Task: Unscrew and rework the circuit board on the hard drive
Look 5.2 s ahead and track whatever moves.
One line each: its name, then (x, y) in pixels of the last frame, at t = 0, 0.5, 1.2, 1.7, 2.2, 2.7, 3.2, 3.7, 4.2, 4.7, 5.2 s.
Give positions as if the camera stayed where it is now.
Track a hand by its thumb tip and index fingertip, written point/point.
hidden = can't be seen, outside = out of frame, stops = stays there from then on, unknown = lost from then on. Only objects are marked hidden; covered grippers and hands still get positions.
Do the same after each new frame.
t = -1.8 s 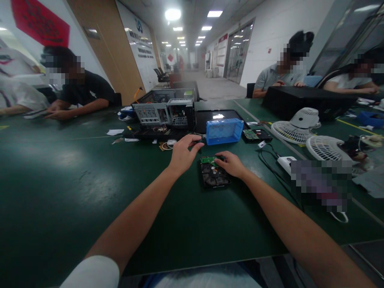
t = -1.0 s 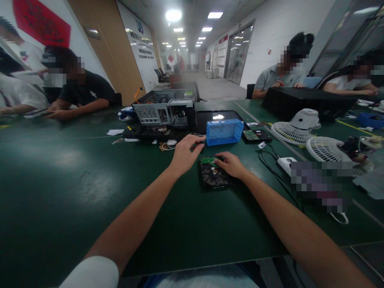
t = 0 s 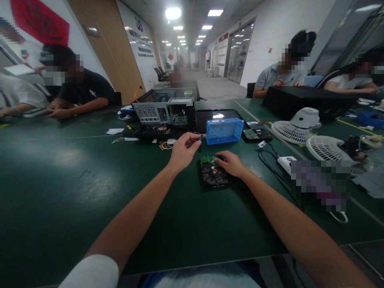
small dark-handled screwdriver: (194, 142) (197, 143) (197, 143) (197, 145) (197, 147) stops

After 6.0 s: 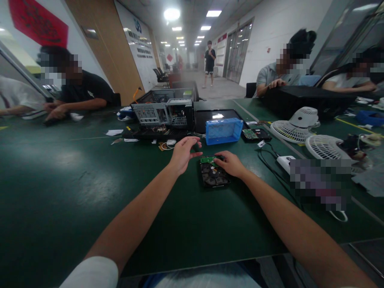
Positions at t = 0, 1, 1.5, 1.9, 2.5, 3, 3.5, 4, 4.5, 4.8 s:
left hand: (197, 139)/(199, 139) (198, 139)/(198, 141) (196, 138)/(199, 139) (198, 138)/(198, 140) (198, 138)/(201, 140) (208, 132)/(208, 138) (203, 135)/(205, 140) (201, 133)/(200, 137) (201, 136)/(203, 138) (199, 136)/(201, 137)

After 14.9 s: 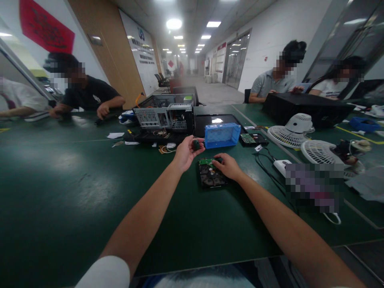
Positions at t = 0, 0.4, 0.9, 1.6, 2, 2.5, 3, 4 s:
left hand: (193, 135)/(201, 140) (197, 139)/(201, 140) (195, 140)/(198, 140) (197, 139)/(198, 140) (205, 142)/(203, 142) (200, 138)/(202, 139) (198, 140)/(200, 141) (196, 140)/(196, 141)

